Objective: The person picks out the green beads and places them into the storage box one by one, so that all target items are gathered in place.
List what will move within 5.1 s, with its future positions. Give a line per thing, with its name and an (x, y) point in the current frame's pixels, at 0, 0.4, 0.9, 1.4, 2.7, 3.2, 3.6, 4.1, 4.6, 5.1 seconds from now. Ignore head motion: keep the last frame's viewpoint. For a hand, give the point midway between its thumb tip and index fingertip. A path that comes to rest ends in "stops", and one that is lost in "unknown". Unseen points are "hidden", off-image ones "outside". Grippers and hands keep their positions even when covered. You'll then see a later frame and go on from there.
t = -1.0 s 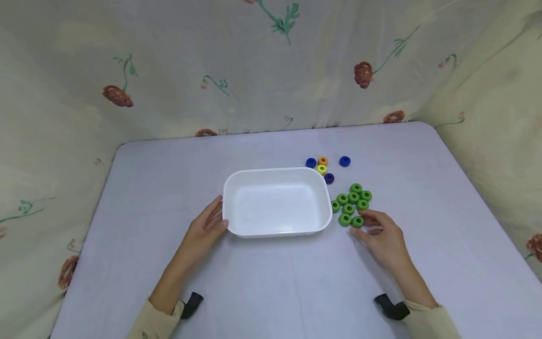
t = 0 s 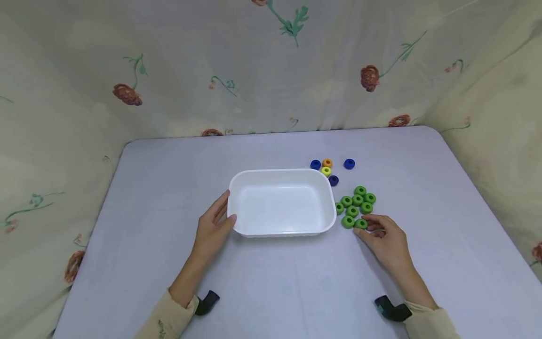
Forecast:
green bead: (361, 224) (360, 224) (344, 210) (293, 204) (289, 211) stops
green bead: (367, 207) (367, 207) (367, 207) (367, 207) (367, 207) (367, 207) (367, 207) (366, 207) (367, 207) (353, 194)
right hand: (359, 221) (358, 221) (342, 209) (295, 203) (333, 193) (363, 200) (370, 208) (366, 205) (366, 205) (352, 193)

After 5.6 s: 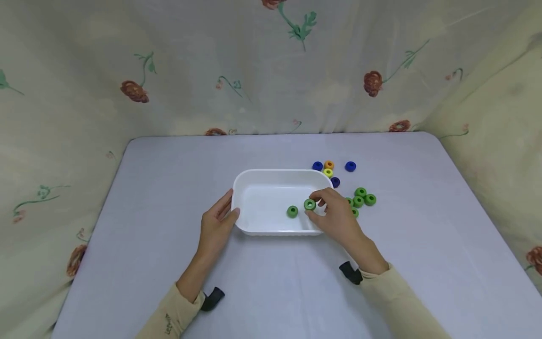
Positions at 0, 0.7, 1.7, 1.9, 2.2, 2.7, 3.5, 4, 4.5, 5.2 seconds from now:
green bead: (310, 204) (302, 211) stops
right hand: (312, 204) (304, 210) (329, 190) (355, 196) (355, 207) (351, 212) (351, 214) (350, 215) (347, 217) (346, 219)

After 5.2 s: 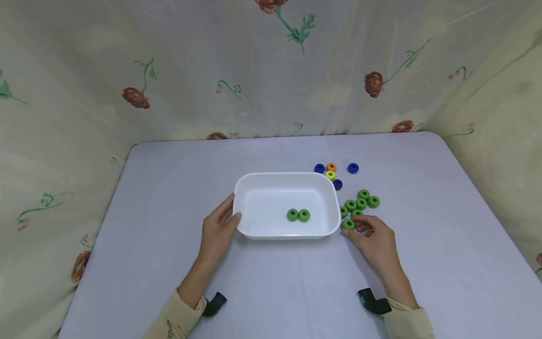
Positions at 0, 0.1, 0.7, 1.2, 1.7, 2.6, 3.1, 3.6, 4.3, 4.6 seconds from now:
green bead: (348, 224) (348, 223) (351, 221) (353, 219) (354, 216) (329, 207) (318, 208) (313, 214) stops
right hand: (349, 221) (349, 221) (353, 218) (354, 216) (354, 214) (330, 207) (320, 207) (317, 211) (312, 212) (312, 212)

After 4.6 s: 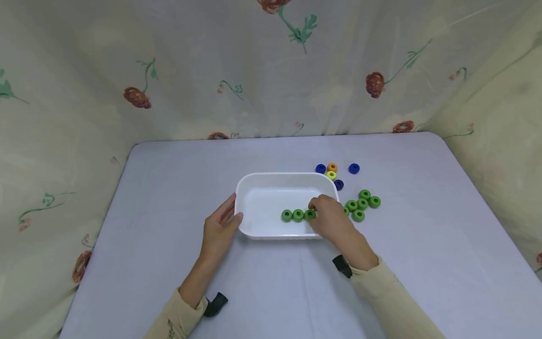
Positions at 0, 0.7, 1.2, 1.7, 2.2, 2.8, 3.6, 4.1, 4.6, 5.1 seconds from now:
right hand: (313, 212) (343, 198) (358, 207) (363, 212) stops

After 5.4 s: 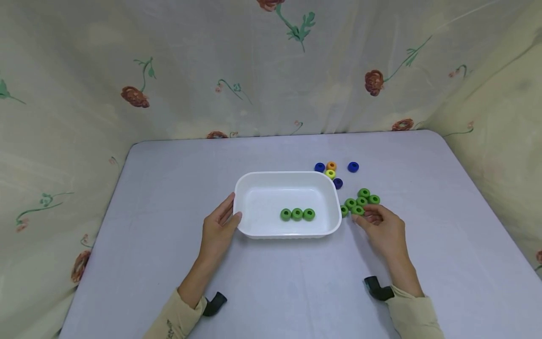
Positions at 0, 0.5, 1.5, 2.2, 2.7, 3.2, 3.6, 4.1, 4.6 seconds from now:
green bead: (357, 210) (355, 207) (341, 197) (298, 203) (277, 205) (271, 207) (271, 210) stops
right hand: (358, 210) (356, 207) (343, 197) (302, 204) (281, 205) (276, 207) (277, 209) stops

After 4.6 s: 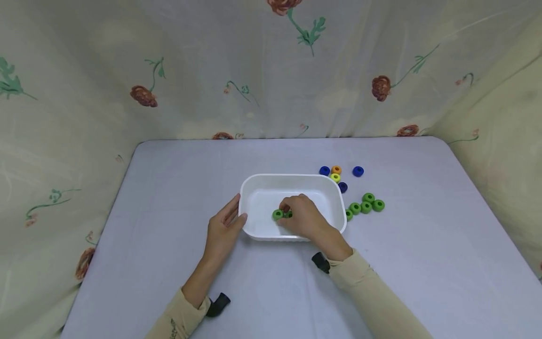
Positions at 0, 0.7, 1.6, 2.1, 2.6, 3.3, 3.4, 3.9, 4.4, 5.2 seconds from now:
right hand: (283, 213) (287, 212) (316, 201) (348, 197) (373, 200) (381, 204) stops

